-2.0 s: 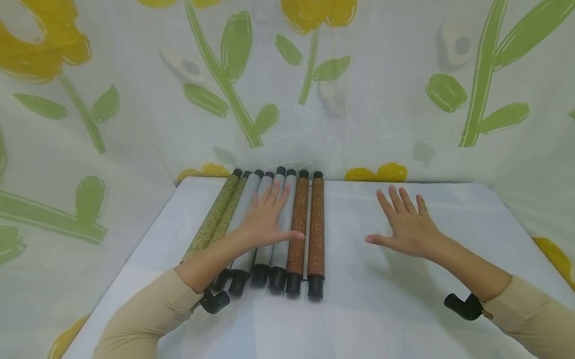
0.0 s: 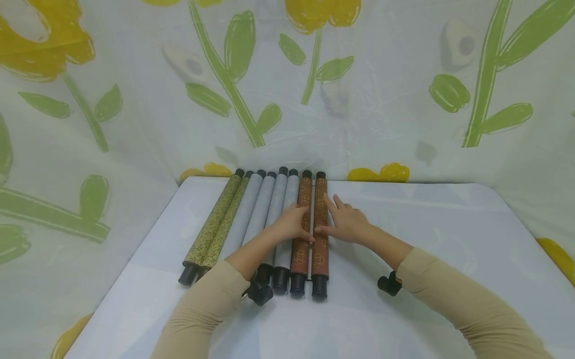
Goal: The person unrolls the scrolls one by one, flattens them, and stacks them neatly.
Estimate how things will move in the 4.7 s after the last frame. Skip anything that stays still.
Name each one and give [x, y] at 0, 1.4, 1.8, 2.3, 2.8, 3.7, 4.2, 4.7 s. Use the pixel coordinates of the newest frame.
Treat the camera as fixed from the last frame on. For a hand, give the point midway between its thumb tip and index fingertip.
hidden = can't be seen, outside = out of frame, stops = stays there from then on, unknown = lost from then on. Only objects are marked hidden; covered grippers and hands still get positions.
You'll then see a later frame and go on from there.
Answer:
brown patterned scroll: [312, 228] [320, 230] [328, 231] [340, 232] [360, 233] [393, 230] [406, 230] [405, 230]
left hand: [310, 224] [321, 226] [329, 227] [342, 228] [362, 228] [394, 227] [407, 227] [409, 230]
right hand: [318, 212] [317, 218] [325, 219] [337, 221] [358, 221] [391, 219] [404, 216] [404, 219]

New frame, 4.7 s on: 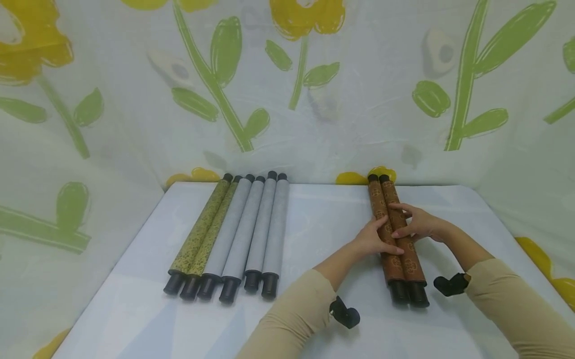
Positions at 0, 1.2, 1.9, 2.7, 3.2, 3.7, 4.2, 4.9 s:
left hand: [395, 232] [385, 234] [388, 239] [376, 236] [372, 233] [368, 233] [366, 235] [362, 235]
right hand: [391, 221] [393, 223] [391, 228] [396, 227] [398, 227] [401, 226] [402, 229] [409, 230]

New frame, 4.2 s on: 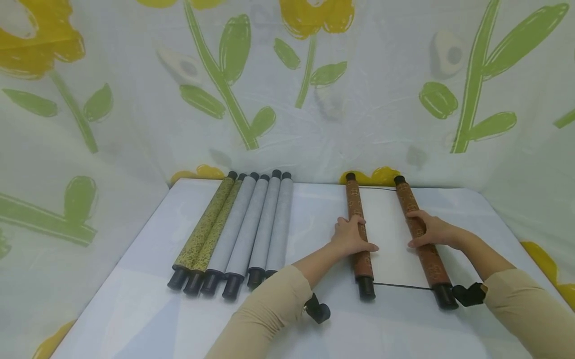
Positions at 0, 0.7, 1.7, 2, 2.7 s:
right hand: [407, 230] [414, 231] [418, 234] [422, 234] [426, 235]

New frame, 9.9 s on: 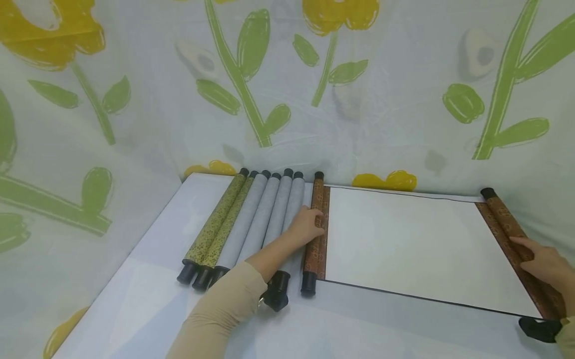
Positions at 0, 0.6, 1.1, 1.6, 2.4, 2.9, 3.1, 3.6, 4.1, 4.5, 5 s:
left hand: [322, 223] [316, 220] [305, 210] [296, 209] [282, 210] [282, 209] [282, 209] [286, 216] [288, 217] stops

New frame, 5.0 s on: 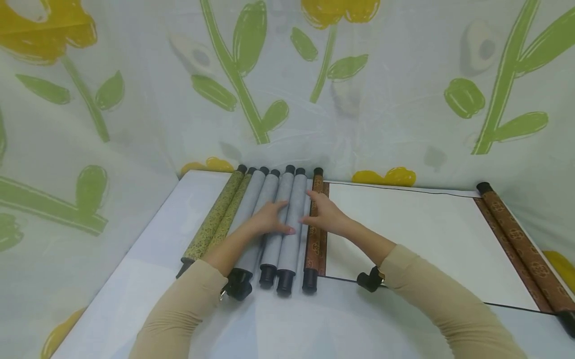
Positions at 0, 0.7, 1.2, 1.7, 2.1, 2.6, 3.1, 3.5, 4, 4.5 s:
light gray scroll: [286, 222] [287, 223] [288, 222] [289, 217] [296, 215] [306, 214] [317, 219] [324, 221] [332, 223] [335, 224]
left hand: [289, 216] [289, 216] [290, 217] [292, 214] [297, 208] [306, 205] [310, 206] [320, 209] [325, 211] [324, 213]
right hand: [301, 205] [288, 206] [286, 206] [288, 202] [293, 195] [300, 193] [316, 198] [327, 201] [337, 205] [343, 207]

